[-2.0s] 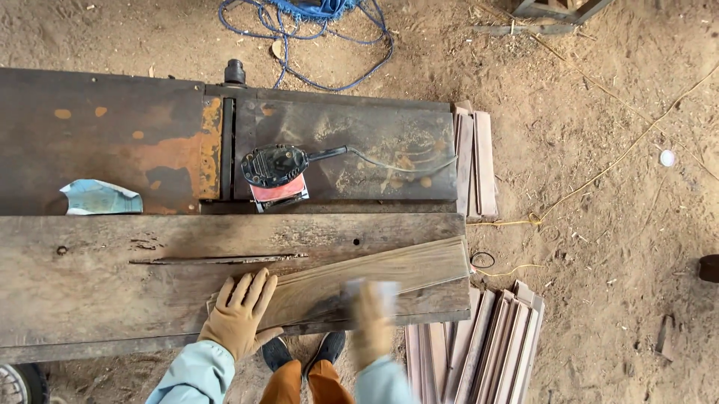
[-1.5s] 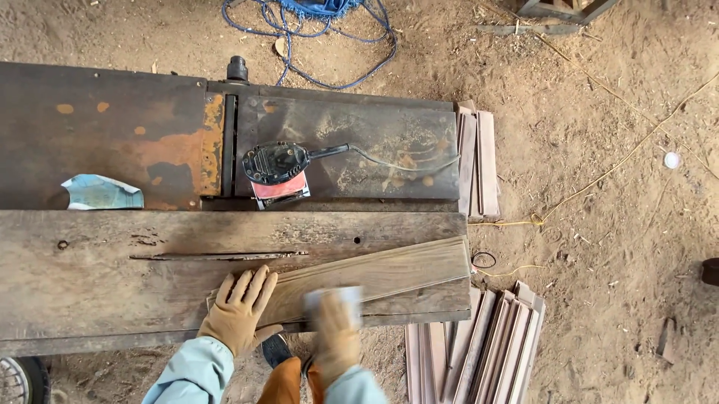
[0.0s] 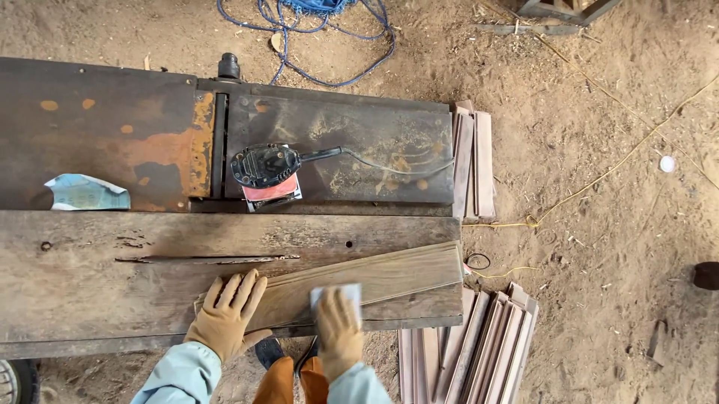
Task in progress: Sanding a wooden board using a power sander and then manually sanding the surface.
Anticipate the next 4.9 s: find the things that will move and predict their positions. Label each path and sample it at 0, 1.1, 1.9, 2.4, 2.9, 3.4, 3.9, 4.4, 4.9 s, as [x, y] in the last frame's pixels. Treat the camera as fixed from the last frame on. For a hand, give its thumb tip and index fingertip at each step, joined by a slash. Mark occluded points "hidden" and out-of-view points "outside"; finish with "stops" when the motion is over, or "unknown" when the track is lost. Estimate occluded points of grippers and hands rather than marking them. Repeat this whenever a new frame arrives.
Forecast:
small pale blue-grey sandpaper piece: [337, 301] [380, 302] [348, 308] [352, 298] [331, 301] [314, 286] [304, 278] [344, 272] [365, 273]
right hand: [354, 318]/[336, 288] [363, 306]/[361, 303] [345, 315]/[344, 310] [365, 308]/[352, 298] [357, 312]/[346, 291] [317, 301]/[306, 273] [305, 298]/[292, 278] [360, 275]/[362, 262] [378, 271]/[371, 260]

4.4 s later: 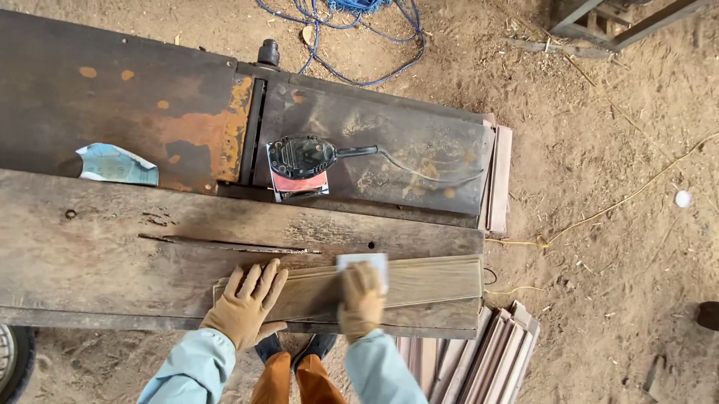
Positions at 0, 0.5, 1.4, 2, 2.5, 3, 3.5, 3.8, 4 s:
small pale blue-grey sandpaper piece: [363, 273] [392, 276] [402, 283] [341, 297] [349, 292] [367, 299] [373, 298] [461, 291] [356, 304]
right hand: [379, 278]/[382, 265] [405, 275]/[400, 264] [372, 312]/[360, 286] [355, 324]/[336, 288] [368, 313]/[352, 281] [364, 308]/[371, 289] [379, 315]/[371, 286] [439, 302]/[433, 279] [367, 325]/[353, 293]

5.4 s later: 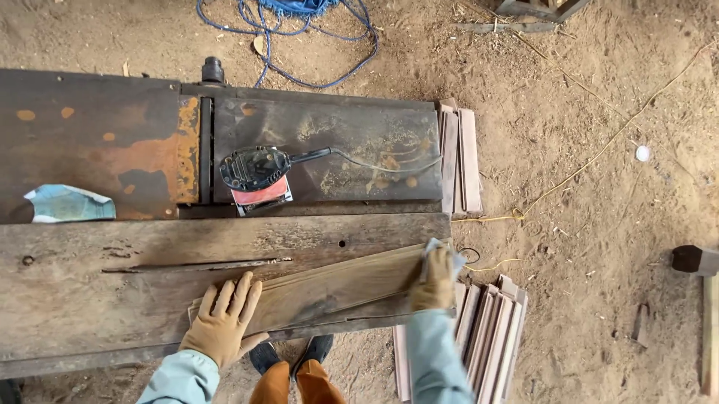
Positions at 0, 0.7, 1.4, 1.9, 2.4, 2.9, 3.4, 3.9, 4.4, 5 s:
small pale blue-grey sandpaper piece: [444, 259] [348, 307] [448, 277] [416, 286] [435, 287] [451, 274] [442, 268] [434, 256] [443, 248] [386, 264]
right hand: [412, 272]/[412, 253] [358, 321]/[338, 295] [425, 284]/[421, 276] [389, 295]/[385, 295] [415, 289]/[408, 289] [431, 280]/[427, 278] [427, 276]/[426, 263] [394, 282]/[379, 260] [424, 262]/[417, 247] [375, 284]/[363, 254]

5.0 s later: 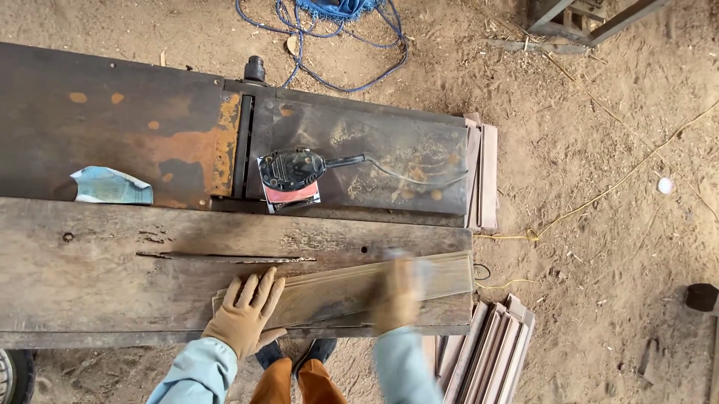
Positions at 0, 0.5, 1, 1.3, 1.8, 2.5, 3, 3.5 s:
small pale blue-grey sandpaper piece: [408, 269] [442, 278] [433, 289] [433, 284] [417, 270] [430, 279] [491, 288] [468, 272]
left hand: [286, 327]/[282, 274] [284, 325]/[279, 273] [283, 327]/[280, 274] [284, 328]/[279, 276] [284, 330]/[278, 278] [286, 327]/[281, 274] [305, 328]/[296, 273] [461, 291]/[449, 241]
right hand: [395, 289]/[385, 258] [396, 297]/[396, 278] [422, 304]/[412, 277] [427, 299]/[414, 277] [406, 300]/[391, 264] [391, 319]/[371, 290] [472, 287]/[477, 269] [461, 275]/[462, 268]

